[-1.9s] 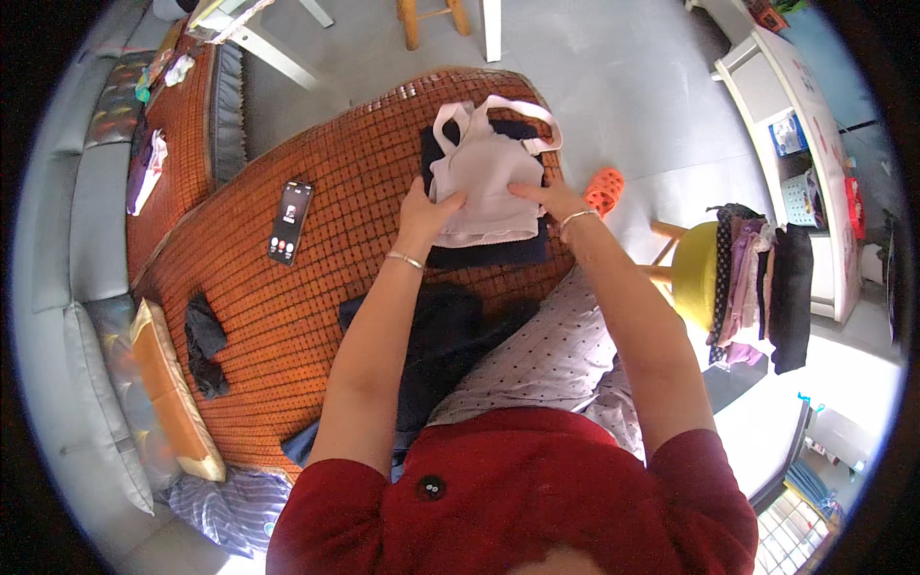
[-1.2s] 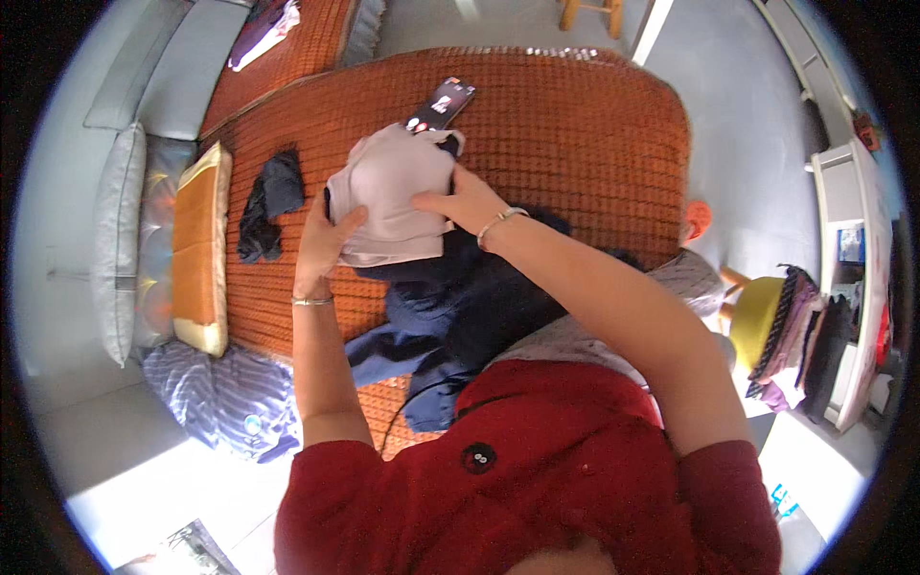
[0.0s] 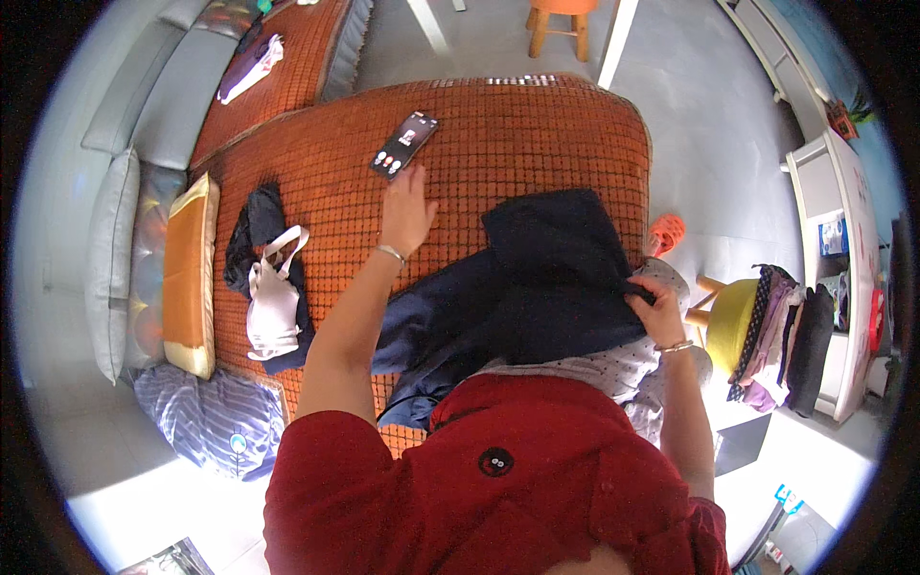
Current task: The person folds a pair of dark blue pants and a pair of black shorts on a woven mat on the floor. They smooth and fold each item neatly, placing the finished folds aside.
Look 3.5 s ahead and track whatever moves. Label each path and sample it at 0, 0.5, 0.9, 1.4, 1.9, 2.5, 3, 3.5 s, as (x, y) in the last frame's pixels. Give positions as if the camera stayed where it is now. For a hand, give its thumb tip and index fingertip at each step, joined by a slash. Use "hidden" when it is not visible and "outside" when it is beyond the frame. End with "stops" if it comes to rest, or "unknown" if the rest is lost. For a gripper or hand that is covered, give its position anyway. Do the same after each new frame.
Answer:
black smartphone: (404, 144) (404, 147) (402, 150) (364, 172) stops
dark blue pants: (525, 295) (520, 296) (521, 299) (520, 290) (546, 275) (576, 268) (566, 196) (569, 203)
left hand: (430, 202)/(416, 168) (400, 184)/(365, 147) (398, 185)/(364, 152) (367, 205)/(328, 185) (497, 291)/(483, 262) (545, 284)/(543, 269) (533, 128)/(533, 129) (576, 267)/(553, 226)
right hand: (628, 299)/(628, 283) (625, 295)/(627, 281) (627, 292)/(629, 278) (624, 292)/(627, 277) (687, 270)/(688, 257) (668, 319)/(660, 300) (581, 346)/(574, 326) (582, 346)/(574, 317)

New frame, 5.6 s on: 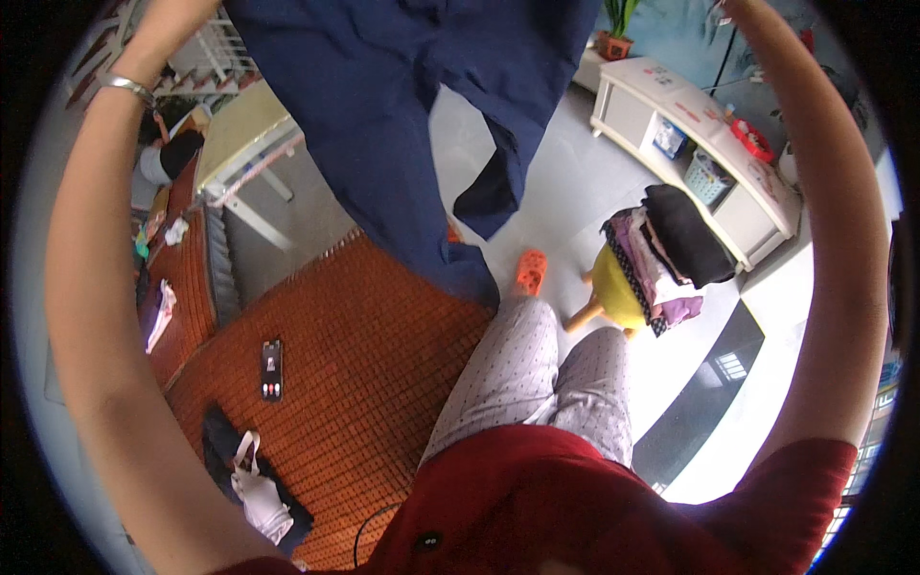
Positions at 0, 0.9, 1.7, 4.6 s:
dark blue pants: (410, 79) (484, 153) (507, 139) (443, 180)
left hand: outside (428, 14)/(421, 16) outside (75, 155)/(79, 156)
right hand: outside (530, 17)/(541, 15) (601, 60)/(593, 57) (505, 220)/(509, 203)

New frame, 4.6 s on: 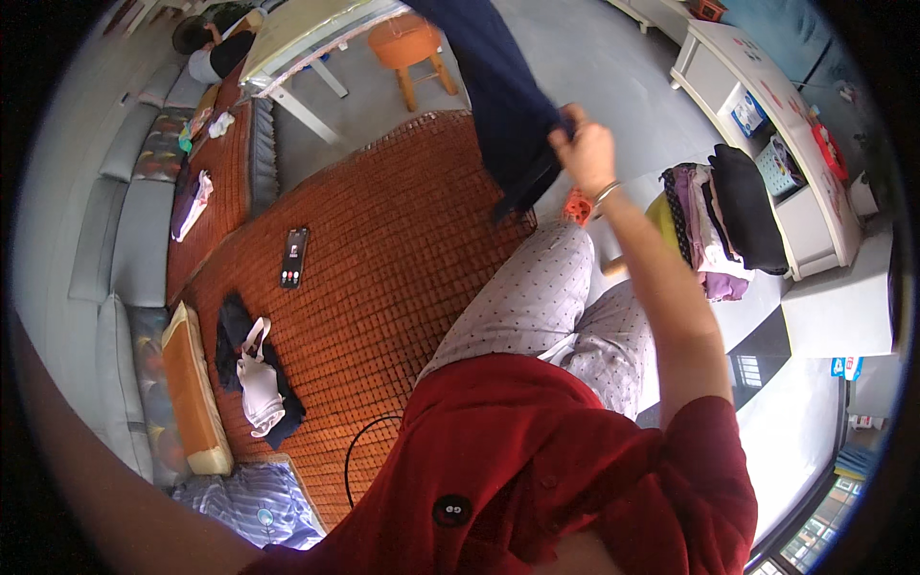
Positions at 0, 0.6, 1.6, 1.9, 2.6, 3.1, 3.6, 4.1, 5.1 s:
dark blue pants: (496, 86) (385, 140) (423, 289) (417, 287) (417, 287) (427, 269) (417, 266) (420, 265) (399, 264)
left hand: (97, 68)/(103, 67) (134, 208)/(137, 209) (329, 433)/(337, 437) (363, 381)/(364, 383) (365, 359)/(344, 340) (362, 363)/(342, 343) unknown
right hand: (555, 133)/(562, 117) (592, 53)/(586, 52) (427, 262)/(407, 241) (422, 277)/(404, 256) (449, 213)/(447, 194) (513, 148)/(521, 157) (503, 139)/(513, 144) (514, 134)/(519, 135) (430, 264)/(412, 247)

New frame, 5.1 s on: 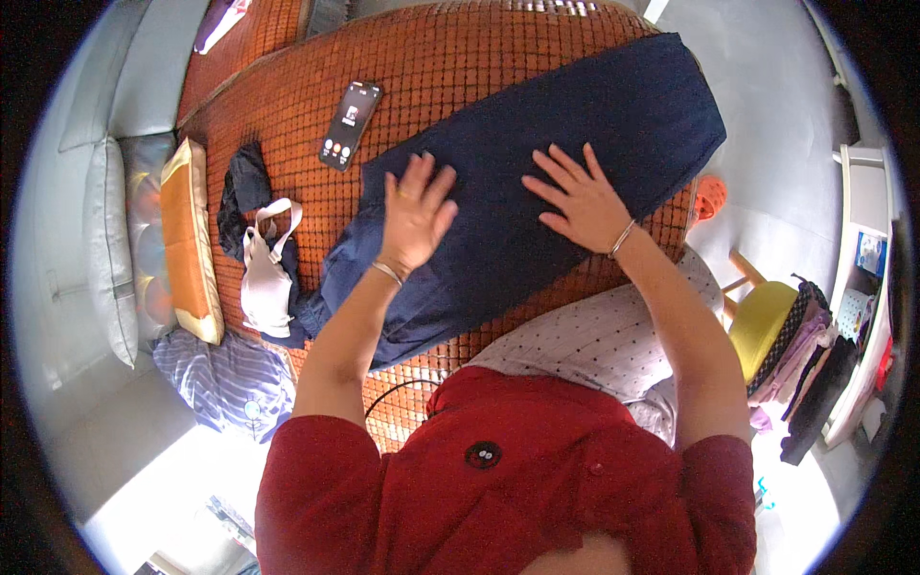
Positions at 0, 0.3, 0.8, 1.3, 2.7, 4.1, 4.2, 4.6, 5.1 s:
left hand: (451, 203)/(442, 167) (400, 164)/(387, 148) (410, 163)/(403, 140) (460, 236)/(457, 201) (450, 223)/(437, 182) (426, 244)/(413, 204) (420, 250)/(403, 213) (311, 315)/(304, 317) (323, 317)/(315, 313)
right hand: (542, 217)/(528, 180) (565, 210)/(551, 173) (479, 229)/(457, 194) (483, 183)/(467, 158) (481, 214)/(477, 169) (555, 166)/(554, 126) (459, 234)/(443, 194) (449, 282)/(427, 251) (434, 258)/(409, 229)

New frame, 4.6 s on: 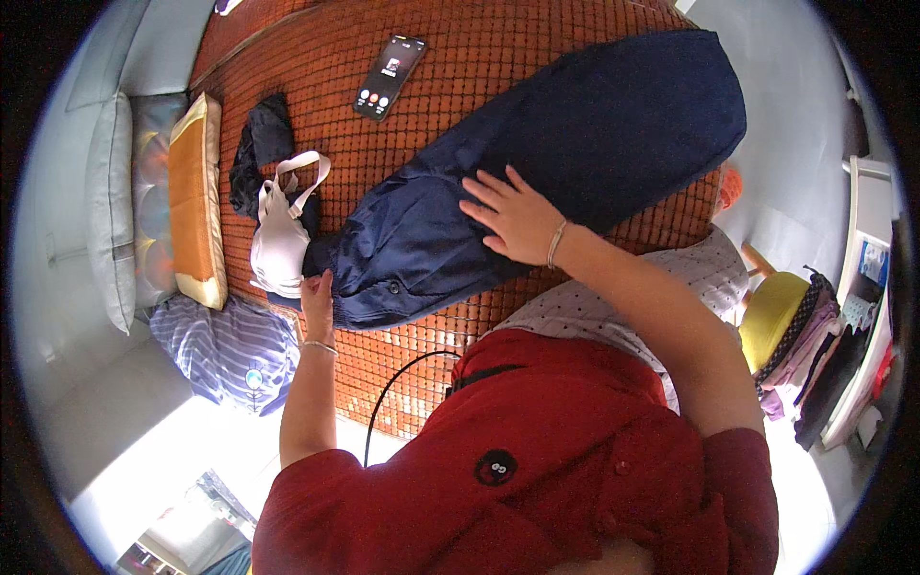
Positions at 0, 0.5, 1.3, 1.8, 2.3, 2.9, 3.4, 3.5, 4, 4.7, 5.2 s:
dark blue pants: (529, 161) (527, 166) (559, 169) (562, 170) (554, 176) (553, 162) stops
left hand: (327, 273)/(317, 276) (339, 276)/(330, 272) (418, 216)/(389, 193) (380, 204)/(392, 191) (416, 193)/(423, 172) (473, 202)/(469, 163) (422, 248)/(415, 211) (425, 239)/(415, 200) (512, 186)/(511, 141) (523, 174)/(521, 129) (344, 248)/(317, 238)
right hand: (485, 240)/(464, 206) (474, 212)/(451, 180) (486, 223)/(463, 186) (501, 206)/(464, 186) (501, 207)/(463, 190) (500, 218)/(475, 194) (603, 203)/(594, 166) (607, 194)/(601, 156) (700, 131)/(720, 109) (705, 141)/(720, 117) (691, 194)/(697, 169)

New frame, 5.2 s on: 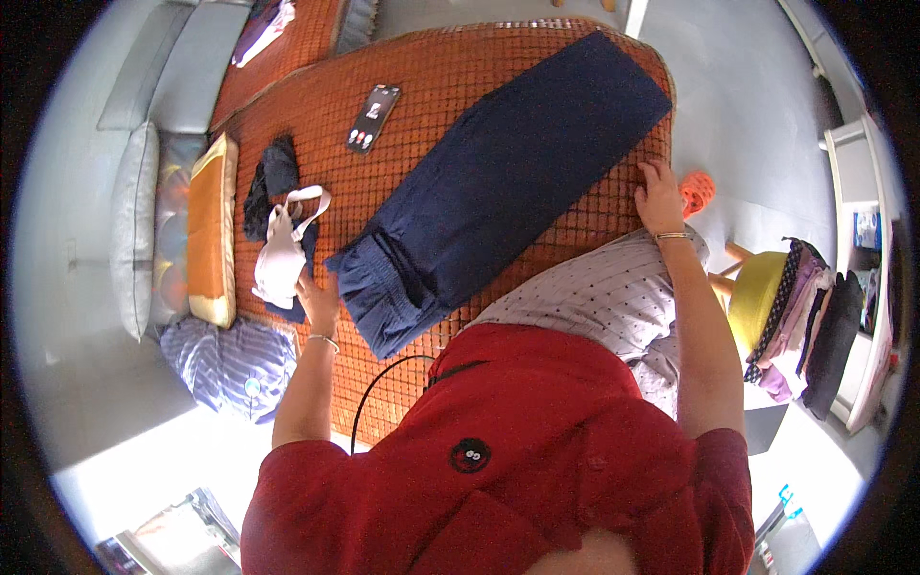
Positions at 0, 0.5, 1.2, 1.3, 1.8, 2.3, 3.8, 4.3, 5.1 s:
dark blue pants: (496, 187) (492, 180) (507, 166) (513, 163) (521, 167) (522, 174) (505, 160) stops
left hand: (339, 269)/(316, 261) (370, 302)/(367, 308) (429, 204)/(421, 215) (451, 204)/(445, 211) (393, 170)/(391, 170) (437, 153)/(429, 152) (483, 224)/(467, 187) (489, 218)/(474, 180) (415, 206)/(387, 182)
right hand: (644, 187)/(644, 162) (648, 186)/(651, 166) (650, 187)/(652, 166) (652, 187)/(653, 166) (503, 196)/(515, 179) (508, 246)/(522, 233) (564, 170)/(566, 137) (577, 172)/(585, 141) (638, 163)/(658, 142)

